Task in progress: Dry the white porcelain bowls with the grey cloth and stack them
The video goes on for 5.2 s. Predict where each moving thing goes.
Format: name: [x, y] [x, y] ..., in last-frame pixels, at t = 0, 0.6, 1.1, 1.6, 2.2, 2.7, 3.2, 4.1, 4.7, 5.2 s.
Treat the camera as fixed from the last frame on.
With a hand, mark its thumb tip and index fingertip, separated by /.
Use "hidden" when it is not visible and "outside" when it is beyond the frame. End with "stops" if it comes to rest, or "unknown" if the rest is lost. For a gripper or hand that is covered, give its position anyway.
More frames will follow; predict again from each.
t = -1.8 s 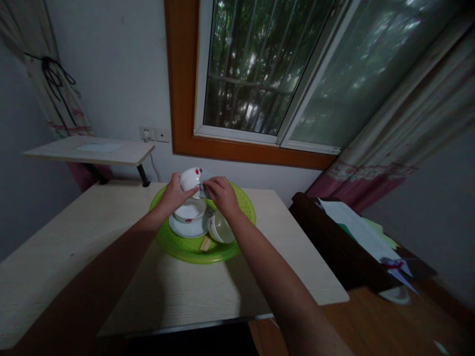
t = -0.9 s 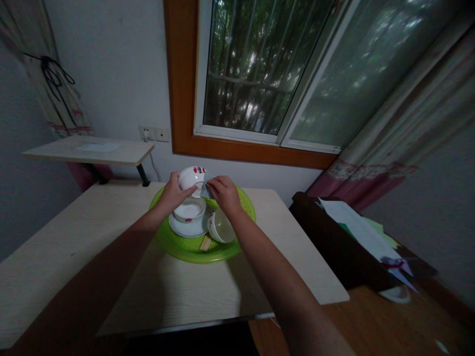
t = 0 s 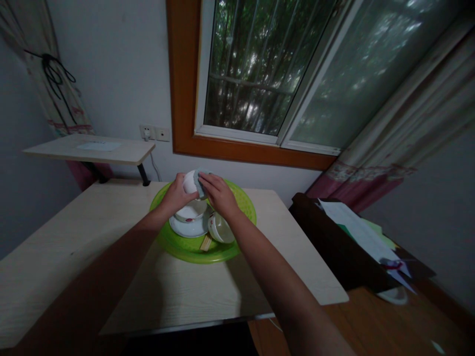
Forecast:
white porcelain bowl with red and black print: [191, 183] [191, 184] [193, 183] [196, 187] [202, 189] [202, 189] [197, 190] [190, 189] [189, 192] [189, 193]
small grey cloth: [200, 183] [199, 183] [208, 182] [214, 182] [220, 183] [219, 183] [219, 182] [219, 180] [196, 190] [193, 193]
left hand: [199, 192]/[189, 178] [198, 190]/[188, 180] [190, 178]/[184, 178] [192, 181]/[189, 181] [202, 205]/[195, 172] [201, 204]/[198, 173] [184, 188]/[185, 173] [176, 184]/[172, 176] [179, 187]/[172, 181] [180, 188]/[172, 185]
right hand: [206, 190]/[196, 179] [205, 189]/[199, 177] [212, 184]/[208, 182] [214, 182]/[214, 180] [218, 179]/[217, 179] [218, 179]/[216, 180] unknown

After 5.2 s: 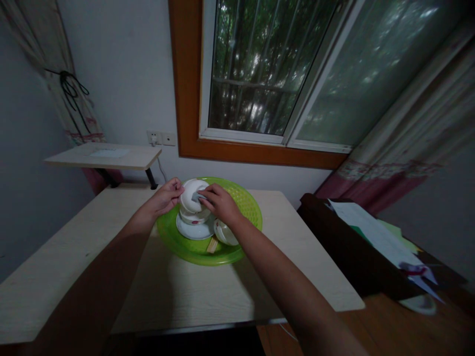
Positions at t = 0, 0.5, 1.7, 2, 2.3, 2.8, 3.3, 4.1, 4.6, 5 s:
small grey cloth: [199, 196] [200, 196] [206, 199] [201, 195] [202, 190] [206, 190] [203, 187] [206, 193] [199, 195] [199, 196]
left hand: [186, 191]/[178, 189] [185, 190]/[176, 189] [185, 189]/[174, 190] [185, 190]/[177, 189] [185, 189]/[176, 189] [182, 187]/[172, 188] [185, 188]/[174, 188] [183, 187]/[175, 186] [184, 188]/[176, 184] [184, 187]/[178, 178]
right hand: [201, 200]/[196, 195] [202, 202]/[197, 200] [207, 200]/[205, 199] [202, 203]/[198, 197] [204, 199]/[198, 192] [208, 201]/[203, 196] [208, 200]/[200, 191] [210, 202]/[202, 196] [207, 206]/[195, 196] [207, 206]/[195, 195]

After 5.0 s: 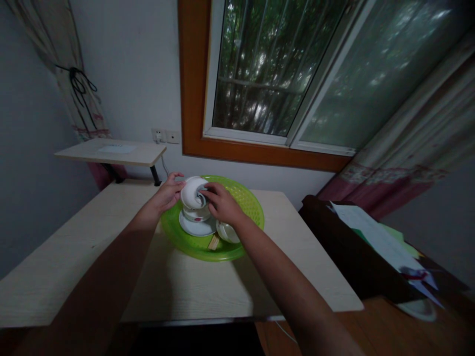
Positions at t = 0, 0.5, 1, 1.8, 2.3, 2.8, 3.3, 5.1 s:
small grey cloth: [202, 193] [207, 191] [206, 191] [203, 196] [201, 196] [200, 197] [199, 195] [203, 205]
right hand: [210, 203]/[198, 192] [212, 200]/[203, 193] [211, 200]/[202, 193] [209, 205]/[200, 203] [205, 205]/[200, 204] [204, 204]/[198, 202] [204, 204]/[196, 198] [211, 206]/[202, 204]

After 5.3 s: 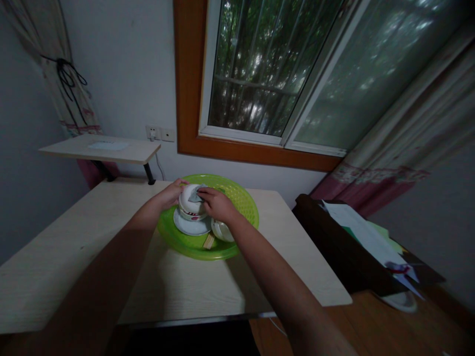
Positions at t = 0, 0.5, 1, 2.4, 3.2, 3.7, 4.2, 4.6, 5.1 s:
small grey cloth: [196, 195] [195, 194] [195, 199] [203, 199] [198, 195] [205, 198] [195, 188] [207, 201] [203, 207]
right hand: [206, 203]/[196, 195] [204, 203]/[195, 195] [201, 200]/[196, 196] [208, 200]/[205, 197] [203, 198]/[198, 191] [213, 199]/[207, 193] [200, 204]/[191, 194] [213, 203]/[207, 195] [211, 207]/[208, 204]

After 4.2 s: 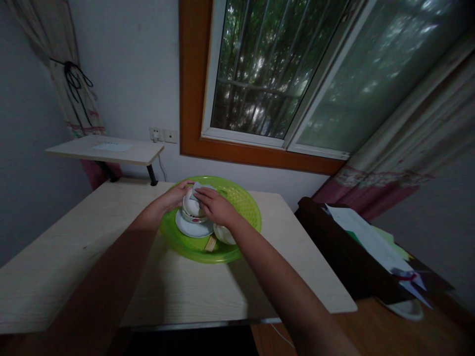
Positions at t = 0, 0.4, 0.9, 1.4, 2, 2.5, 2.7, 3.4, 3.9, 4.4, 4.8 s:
small grey cloth: [197, 190] [209, 202] [205, 209] [194, 207] [192, 205] [203, 204] [208, 199] [203, 201] [209, 200] [202, 200] [208, 198]
left hand: [195, 192]/[196, 184] [197, 192]/[195, 184] [193, 193]/[192, 183] [191, 192]/[190, 182] [192, 191]/[192, 181] [188, 187]/[185, 175] stops
right hand: [202, 206]/[193, 195] [215, 205]/[210, 196] [214, 209]/[210, 206] [200, 207]/[194, 204] [198, 204]/[190, 196] [208, 204]/[204, 202] [212, 198]/[209, 198] [202, 201]/[203, 199] [209, 195]/[209, 195] [201, 200]/[201, 200] [208, 196]/[208, 197]

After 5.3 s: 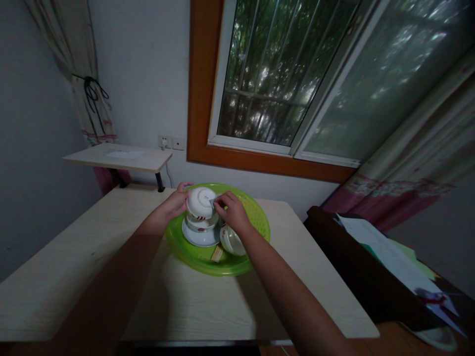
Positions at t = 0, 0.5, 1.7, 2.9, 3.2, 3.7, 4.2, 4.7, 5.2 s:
white porcelain bowl with red and black print: [202, 204] [203, 205] [201, 205] [204, 206] [210, 204] [211, 198] [207, 198] [206, 194] [205, 193]
small grey cloth: [213, 205] [216, 200] [213, 200] [223, 201] [227, 198] [227, 195] [222, 193] [222, 192] [216, 196]
left hand: [196, 193]/[192, 183] [198, 194]/[194, 184] [198, 194]/[195, 184] [200, 192]/[197, 184] [205, 197]/[204, 187] [208, 209]/[204, 189] [208, 207]/[201, 189] [208, 203]/[199, 186] [205, 201]/[198, 186]
right hand: [215, 204]/[215, 205] [219, 201]/[218, 199] [220, 201]/[217, 199] [213, 202]/[214, 194] [215, 200]/[220, 188] [213, 204]/[219, 185] [221, 197]/[216, 192] stops

